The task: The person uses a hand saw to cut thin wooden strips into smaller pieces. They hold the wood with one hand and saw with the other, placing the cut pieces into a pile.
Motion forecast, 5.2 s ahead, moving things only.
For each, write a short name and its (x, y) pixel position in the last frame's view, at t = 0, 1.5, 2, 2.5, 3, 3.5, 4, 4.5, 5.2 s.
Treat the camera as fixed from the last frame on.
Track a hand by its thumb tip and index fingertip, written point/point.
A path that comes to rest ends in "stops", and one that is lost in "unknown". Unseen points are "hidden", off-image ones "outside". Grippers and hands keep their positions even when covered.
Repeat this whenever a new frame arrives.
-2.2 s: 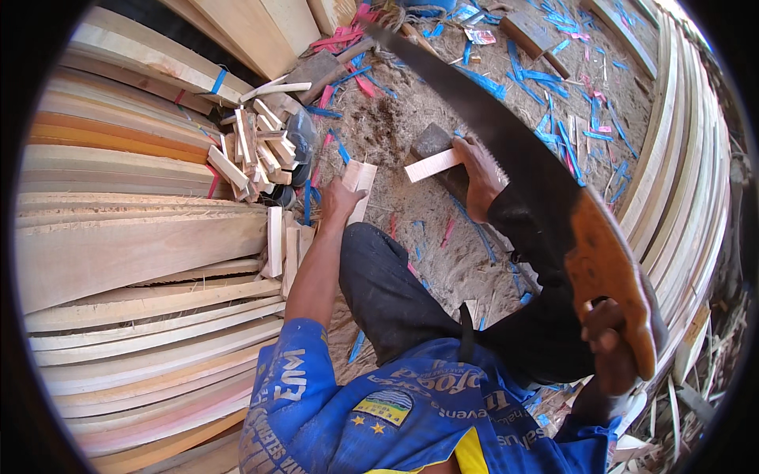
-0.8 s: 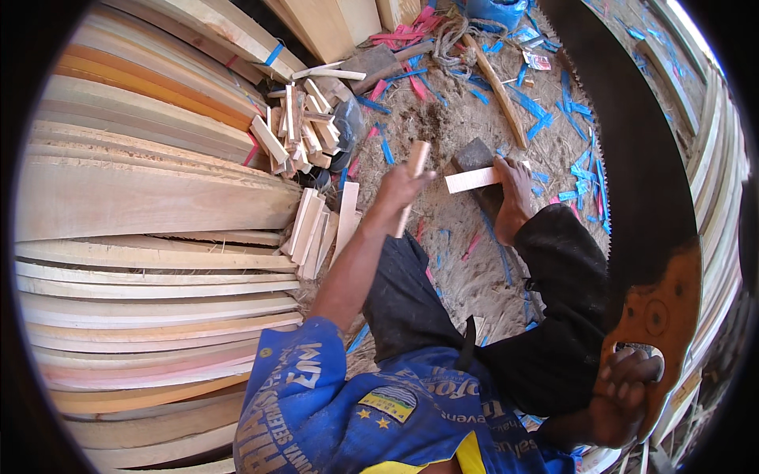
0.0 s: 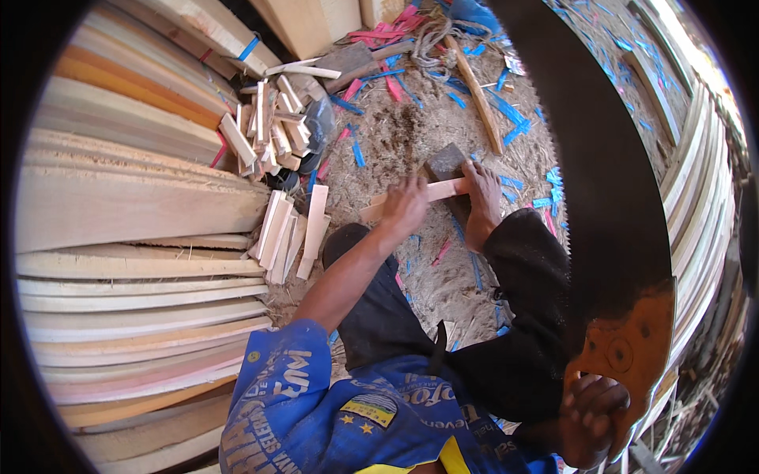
hand saw with orange wooden handle: (611, 237) (600, 204) (606, 272) (513, 254) (497, 227) (495, 221) (490, 227) (485, 192) (508, 258)
short pale wooden strip: (401, 201) (420, 197) (403, 180) (415, 154) (409, 156) stops
pale pinkish wooden strip: (441, 190) (436, 194) (425, 177) (444, 153) (452, 150) stops
left hand: (421, 203)/(419, 178) (437, 197)/(434, 185) (435, 168)/(420, 171) (439, 143)/(428, 142) (435, 144)/(421, 152) (440, 142)/(426, 149) stops
right hand: (590, 410)/(593, 408) (608, 389)/(603, 394) (567, 445)/(560, 440) (498, 334)/(526, 305) (501, 307)/(519, 272) (499, 305)/(517, 271) (494, 307)/(512, 273) (494, 278)/(509, 239) (524, 333)/(537, 295)

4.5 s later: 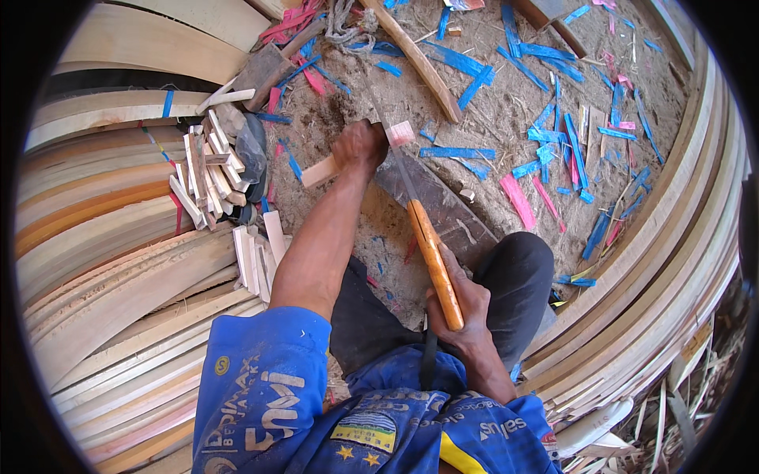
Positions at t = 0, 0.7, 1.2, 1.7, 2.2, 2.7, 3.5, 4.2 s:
hand saw with orange wooden handle: (413, 199) (452, 278) (406, 181) (457, 271) (454, 263) (449, 251) (443, 245) (408, 176)
right hand: (436, 303)/(448, 259) (473, 366)/(485, 328) (430, 268)/(436, 222) (477, 354)/(488, 319) (480, 353)/(490, 316) (481, 345)/(488, 309) (470, 350)/(479, 306) (437, 270)/(440, 218)

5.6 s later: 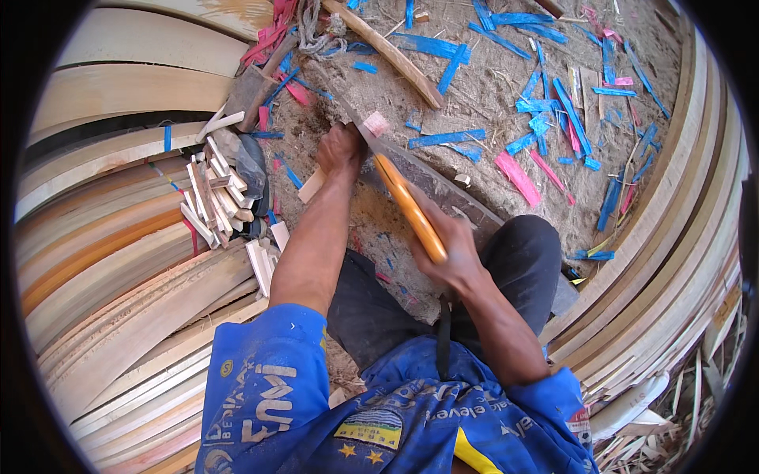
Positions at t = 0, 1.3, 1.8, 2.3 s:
hand saw with orange wooden handle: (378, 154) (621, 256) (585, 203) (569, 227)
short pale wooden strip: (332, 165) (313, 209) (262, 289) (228, 265)
pale pinkish wooden strip: (349, 149) (318, 216) (264, 295) (257, 286)
left hand: (351, 124)/(346, 133) (290, 163)/(315, 180) (246, 257)/(253, 258) (214, 257)/(223, 260)
right hand: (417, 239)/(410, 189) (592, 357)/(610, 333) (573, 268)/(594, 239) (560, 270)/(576, 241)

